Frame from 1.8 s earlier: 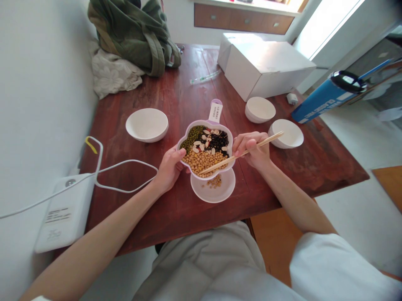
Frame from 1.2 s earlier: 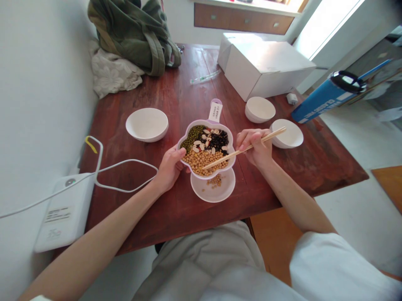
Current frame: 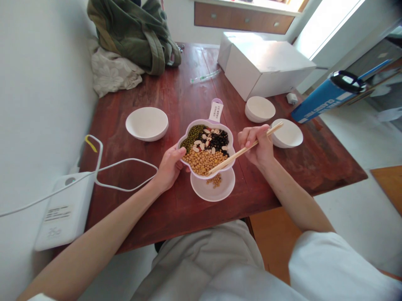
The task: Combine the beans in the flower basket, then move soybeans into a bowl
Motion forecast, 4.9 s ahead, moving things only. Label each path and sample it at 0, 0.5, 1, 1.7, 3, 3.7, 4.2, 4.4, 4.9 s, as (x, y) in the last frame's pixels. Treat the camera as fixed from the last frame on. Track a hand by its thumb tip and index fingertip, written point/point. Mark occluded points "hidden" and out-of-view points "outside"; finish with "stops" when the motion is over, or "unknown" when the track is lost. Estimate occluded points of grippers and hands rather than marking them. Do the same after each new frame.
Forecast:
pair of wooden chopsticks: (246, 150) (243, 152) (242, 150) (242, 148) (263, 142) (270, 144) (250, 149) (247, 151) (243, 151)
right hand: (264, 124)/(247, 150) (254, 134)/(241, 156) (253, 135)/(238, 156) (257, 130)/(243, 153) (280, 123)/(258, 147) (277, 134)/(261, 151) (251, 137)/(240, 153) (249, 138)/(239, 155) (257, 130)/(245, 151)

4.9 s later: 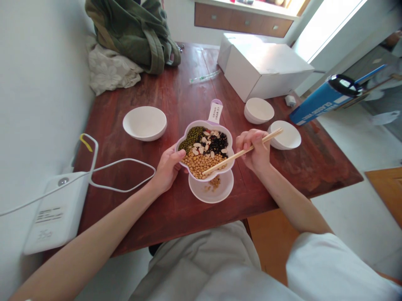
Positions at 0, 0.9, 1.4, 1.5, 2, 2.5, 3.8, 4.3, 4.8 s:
right hand: (257, 131)/(245, 152) (256, 134)/(244, 153) (244, 153)/(233, 161) (246, 150)/(234, 161) (251, 139)/(238, 157) (256, 133)/(243, 155) (252, 138)/(240, 157) (257, 134)/(243, 155) (255, 134)/(242, 155)

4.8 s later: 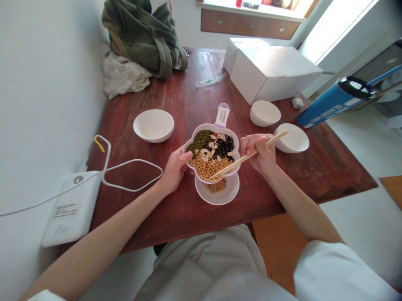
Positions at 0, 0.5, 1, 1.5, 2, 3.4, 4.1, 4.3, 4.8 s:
pair of wooden chopsticks: (249, 156) (248, 156) (251, 154) (247, 157) (247, 156) (247, 156) (243, 152) (243, 151) (243, 155)
right hand: (262, 137)/(249, 158) (260, 139)/(248, 159) (267, 133)/(252, 155) (255, 145)/(242, 161) (261, 138)/(247, 158) (258, 141)/(244, 160) (256, 136)/(244, 158) stops

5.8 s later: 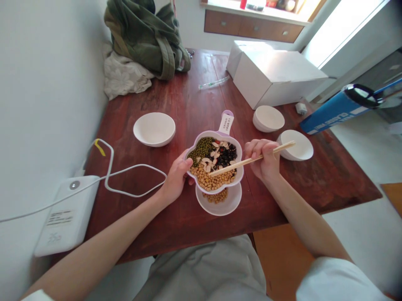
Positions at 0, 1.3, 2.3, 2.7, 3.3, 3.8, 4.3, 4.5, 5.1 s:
pair of wooden chopsticks: (252, 160) (248, 167) (251, 164) (255, 165) (252, 166) (257, 161) (255, 167) (255, 168) (252, 169)
right hand: (271, 145)/(253, 162) (263, 155)/(246, 169) (263, 150)/(248, 165) (262, 156)/(248, 168) (268, 148)/(252, 167) (278, 143)/(258, 162) (260, 167)/(247, 174) (261, 165)/(246, 173) (267, 156)/(249, 171)

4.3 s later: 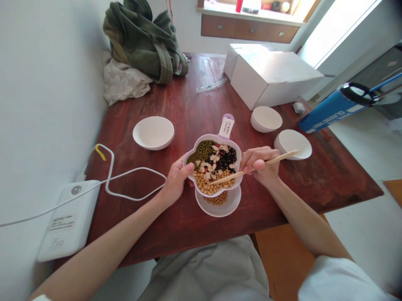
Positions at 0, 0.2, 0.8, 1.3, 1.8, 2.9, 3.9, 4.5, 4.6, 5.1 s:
pair of wooden chopsticks: (252, 168) (253, 168) (250, 169) (250, 167) (251, 164) (254, 165) (264, 160) (252, 165) stops
right hand: (257, 167)/(245, 175) (257, 166)/(245, 174) (263, 156)/(247, 171) (264, 154)/(248, 170) (264, 152)/(249, 168) (275, 143)/(258, 165) (276, 146)/(259, 165) (265, 148)/(251, 166) (266, 150)/(251, 167) (259, 162)/(246, 171)

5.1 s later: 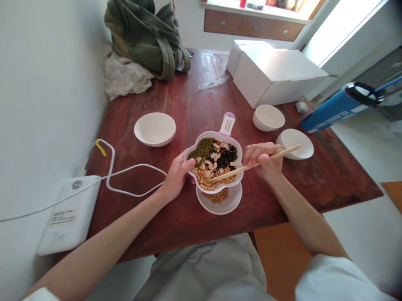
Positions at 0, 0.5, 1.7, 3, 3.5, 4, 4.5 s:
right hand: (262, 160)/(248, 169) (261, 157)/(248, 170) (272, 148)/(256, 166) (263, 166)/(247, 171) (269, 155)/(251, 168) (263, 158)/(247, 168) (259, 159)/(246, 168)

